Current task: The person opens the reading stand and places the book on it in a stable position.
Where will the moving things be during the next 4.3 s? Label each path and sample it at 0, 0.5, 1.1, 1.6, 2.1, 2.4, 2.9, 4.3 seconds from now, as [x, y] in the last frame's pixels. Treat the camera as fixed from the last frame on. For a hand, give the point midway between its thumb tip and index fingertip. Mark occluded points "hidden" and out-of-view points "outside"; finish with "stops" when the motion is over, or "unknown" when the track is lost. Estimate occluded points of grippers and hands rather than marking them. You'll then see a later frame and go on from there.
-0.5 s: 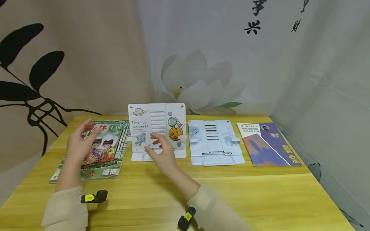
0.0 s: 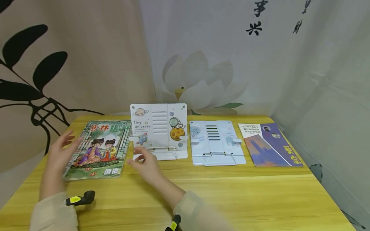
green illustrated magazine: [97, 149] [97, 149] [97, 151] [96, 150] [90, 147] [85, 144] [87, 138] [129, 109]
left hand: [73, 134] [70, 145] [76, 148] [70, 146] [62, 143] [55, 142] [54, 137] [93, 119]
right hand: [127, 154] [118, 160] [117, 162] [116, 164] [113, 164] [110, 165] [114, 162] [158, 129]

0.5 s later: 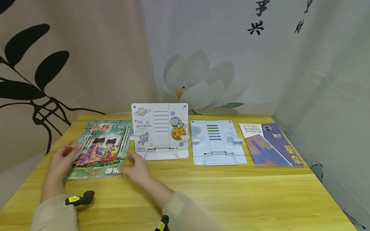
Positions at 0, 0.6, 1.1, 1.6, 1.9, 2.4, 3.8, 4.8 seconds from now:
green illustrated magazine: [98, 148] [98, 150] [97, 150] [92, 146] [87, 143] [89, 137] [130, 108] [156, 88]
left hand: [71, 144] [77, 147] [71, 145] [63, 142] [57, 142] [56, 137] [95, 118] [129, 94]
right hand: [119, 159] [118, 161] [118, 164] [114, 164] [111, 164] [115, 161] [159, 128] [183, 105]

